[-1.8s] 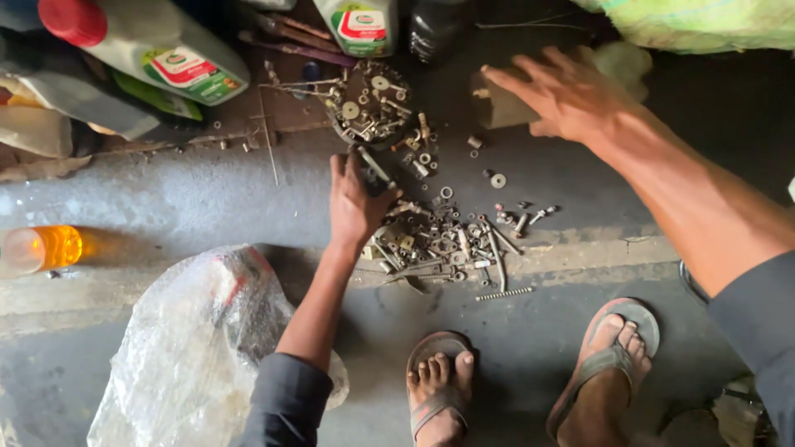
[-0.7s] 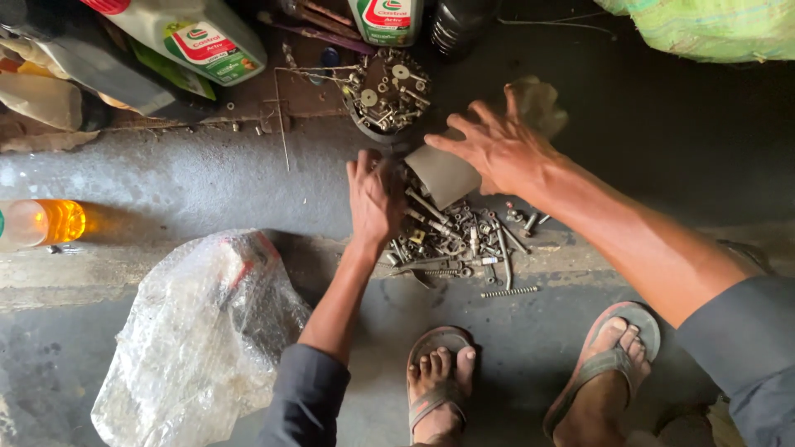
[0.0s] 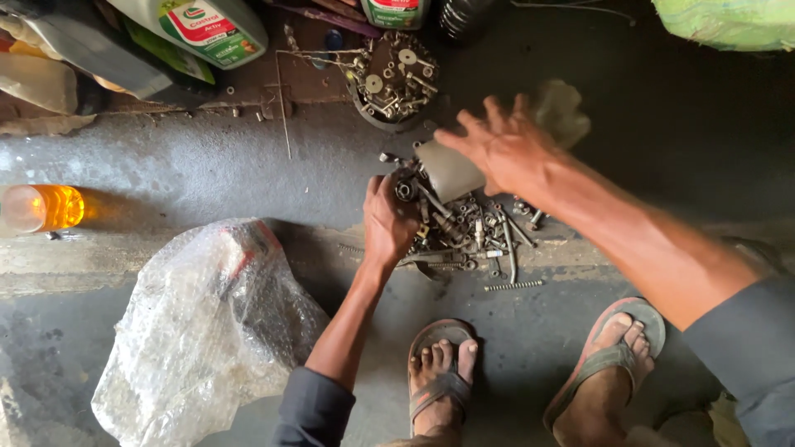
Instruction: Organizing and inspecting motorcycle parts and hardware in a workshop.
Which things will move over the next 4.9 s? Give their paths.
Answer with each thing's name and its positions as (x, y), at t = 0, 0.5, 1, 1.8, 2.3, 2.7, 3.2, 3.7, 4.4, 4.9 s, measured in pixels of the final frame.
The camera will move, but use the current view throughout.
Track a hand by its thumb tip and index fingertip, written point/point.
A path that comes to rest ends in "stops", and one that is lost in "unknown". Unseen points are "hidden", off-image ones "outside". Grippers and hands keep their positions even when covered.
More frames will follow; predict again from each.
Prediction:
cut translucent plastic bottle: (499, 144) (494, 181) (552, 188) (645, 165) (675, 189) (628, 203) (571, 193) (548, 207) (598, 198) (695, 118)
bunch of loose bolts, nuts and washers: (450, 223) (431, 228) (431, 218) (454, 220) (460, 218) (465, 211) (471, 196) (463, 201) (466, 191) (454, 188)
left hand: (411, 200)/(397, 168) (447, 215)/(457, 198) (527, 231)/(554, 196) (365, 201)/(356, 165) (402, 276)/(374, 205) (436, 250)/(408, 198) (488, 223)/(469, 185) (551, 232)/(560, 222) (387, 190)/(375, 172) (398, 139)/(372, 119)
right hand: (492, 199)/(442, 130) (492, 227)/(450, 175) (545, 221)/(560, 151) (641, 207)/(603, 141) (682, 235)/(644, 164) (613, 247)/(592, 169) (551, 229)/(523, 168) (560, 242)/(542, 174) (594, 249)/(657, 172) (767, 131)/(781, 140)

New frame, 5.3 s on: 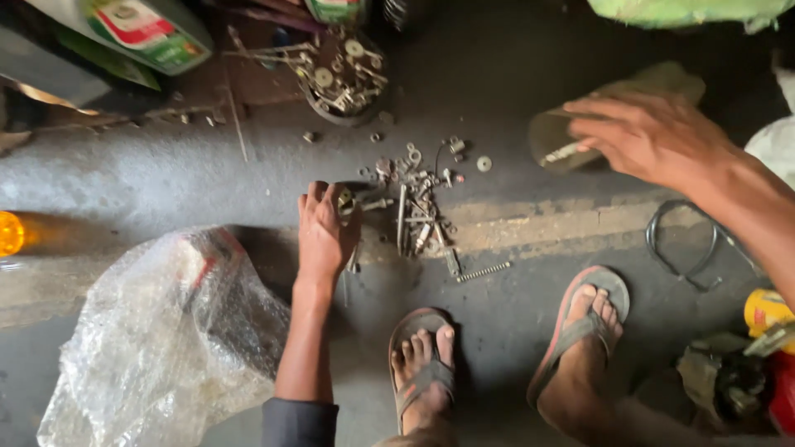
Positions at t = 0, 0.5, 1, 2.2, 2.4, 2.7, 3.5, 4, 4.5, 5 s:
cut translucent plastic bottle: (609, 118) (589, 125) (478, 144) (554, 142) (531, 125) (461, 119) (541, 206) (498, 208) (485, 196) (565, 210)
bunch of loose bolts, nuts and washers: (412, 205) (407, 205) (406, 199) (420, 227) (416, 223) (414, 222) (419, 230) (427, 216) (416, 191) (425, 192)
left hand: (352, 207)/(338, 181) (352, 228)/(344, 185) (395, 195)/(383, 164) (373, 205)/(346, 168) (385, 184)/(370, 155) (396, 180)/(381, 140) (410, 274)/(378, 226) (422, 237)/(420, 206) (414, 221)/(426, 208) (434, 248)/(438, 228)
right hand: (595, 147)/(579, 131) (594, 166)/(557, 99) (485, 185)/(427, 122) (568, 175)/(536, 90) (541, 163)/(503, 85) (474, 154)/(412, 88) (560, 234)/(521, 152) (515, 231)/(462, 158) (492, 222)/(451, 153) (565, 246)/(536, 174)

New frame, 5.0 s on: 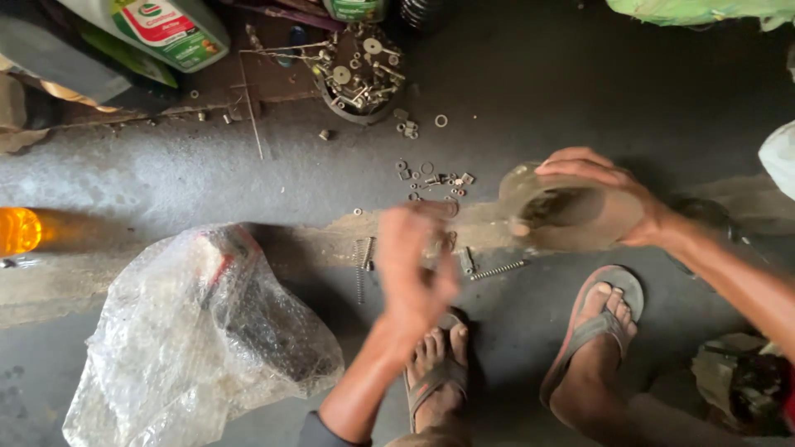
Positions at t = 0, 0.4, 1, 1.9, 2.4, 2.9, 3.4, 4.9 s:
cut translucent plastic bottle: (571, 209) (588, 194) (589, 174) stops
bunch of loose bolts, nuts and washers: (435, 186) (435, 186) (435, 186) (417, 206) (415, 202) (420, 215) (692, 161) hidden
long metal coil spring: (497, 269) (497, 269) (458, 269) hidden hidden (403, 210) (617, 161) (611, 165)
left hand: (440, 246)/(444, 226) (365, 282)/(336, 253) (370, 258)/(352, 243) (414, 239)/(396, 201) (420, 233)/(403, 196) (415, 227)/(409, 205) (638, 184)/(656, 150) (358, 202)/(355, 181)
right hand: (571, 245)/(543, 172) (600, 238)/(590, 193) (473, 278)/(465, 250) (432, 229)/(422, 183) (436, 224)/(415, 190) (424, 225)/(423, 204) (658, 199)/(670, 152) (441, 227)/(426, 212)

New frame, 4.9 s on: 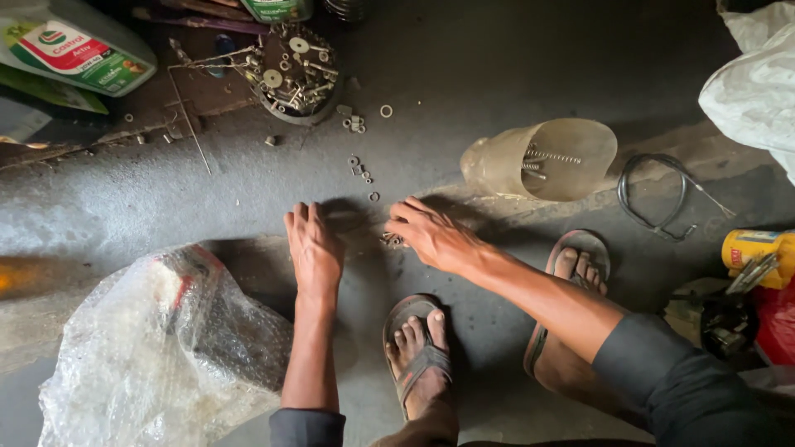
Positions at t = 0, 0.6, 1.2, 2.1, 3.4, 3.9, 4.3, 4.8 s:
left hand: (323, 229)/(317, 208) (360, 240)/(349, 237) (389, 246)/(392, 229) (382, 192)/(368, 189) (375, 202)/(364, 194) (364, 201)/(359, 202) (373, 225)/(372, 220) (397, 239)/(394, 212)
right hand: (410, 240)/(391, 228) (412, 237)/(395, 225) (414, 237)/(403, 228) (423, 243)/(417, 235) (430, 217)/(435, 214) (423, 211)/(422, 206) (432, 214)/(428, 219) (397, 191)/(398, 191)

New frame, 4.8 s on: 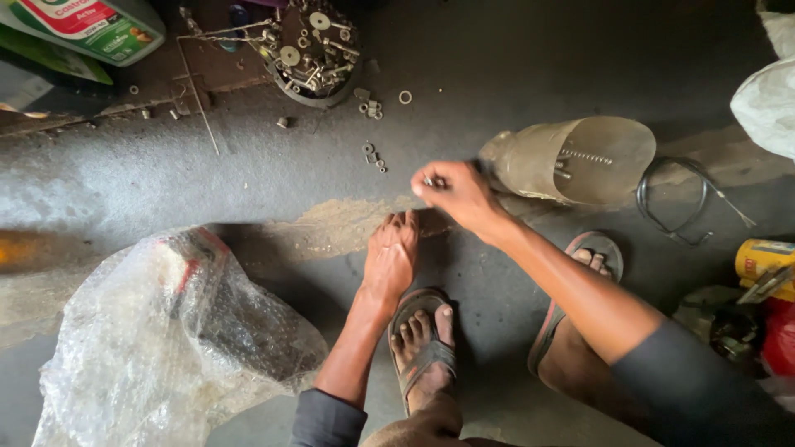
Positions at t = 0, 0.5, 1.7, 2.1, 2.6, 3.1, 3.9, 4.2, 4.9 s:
left hand: (409, 237)/(408, 209) (407, 235)/(404, 222) (336, 156)/(347, 159) (355, 155)/(354, 163) (375, 167)/(360, 141) (375, 166)/(356, 139) (365, 153)/(360, 150) (363, 158)/(361, 147) (378, 165)/(375, 166)
right hand: (415, 189)/(415, 189) (379, 173)/(382, 163) (366, 97)/(370, 92) (377, 145)/(378, 125) (401, 169)/(394, 134) (474, 193)/(474, 177) (396, 122)/(398, 118) (399, 117)/(402, 105) (395, 145)/(397, 136)

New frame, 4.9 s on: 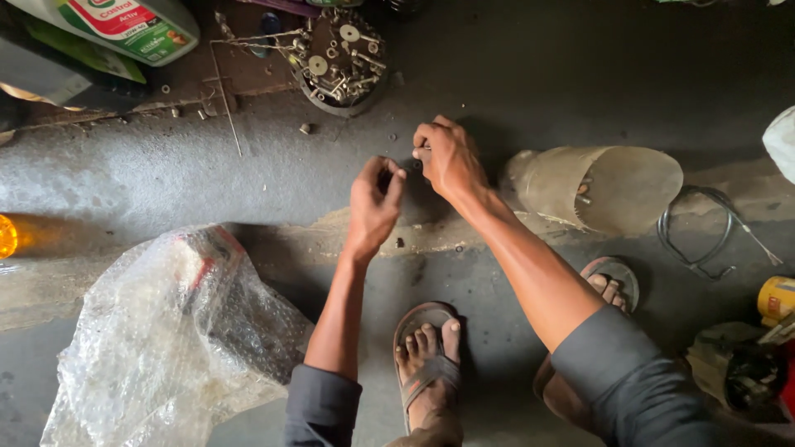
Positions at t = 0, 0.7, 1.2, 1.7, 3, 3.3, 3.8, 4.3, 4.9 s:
cut translucent plastic bottle: (595, 189) (595, 189) (595, 189) (595, 189) (595, 189) (595, 189) (624, 181) (591, 126) (541, 44)
left hand: (401, 174)/(397, 175) (392, 133)/(380, 118) (399, 133)/(387, 103) (451, 159)/(440, 113) (404, 251)/(385, 225) (416, 249)/(408, 239) (598, 220)/(626, 171) (457, 259)/(464, 232) (508, 254)/(512, 181)
right hand: (419, 155)/(422, 146) (426, 161)/(419, 151) (431, 178)/(430, 173) (422, 172)/(423, 163) (585, 178)/(600, 174) (627, 211)/(631, 183) (642, 179)/(663, 159) (626, 95)/(621, 100) (610, 24)/(607, 35)

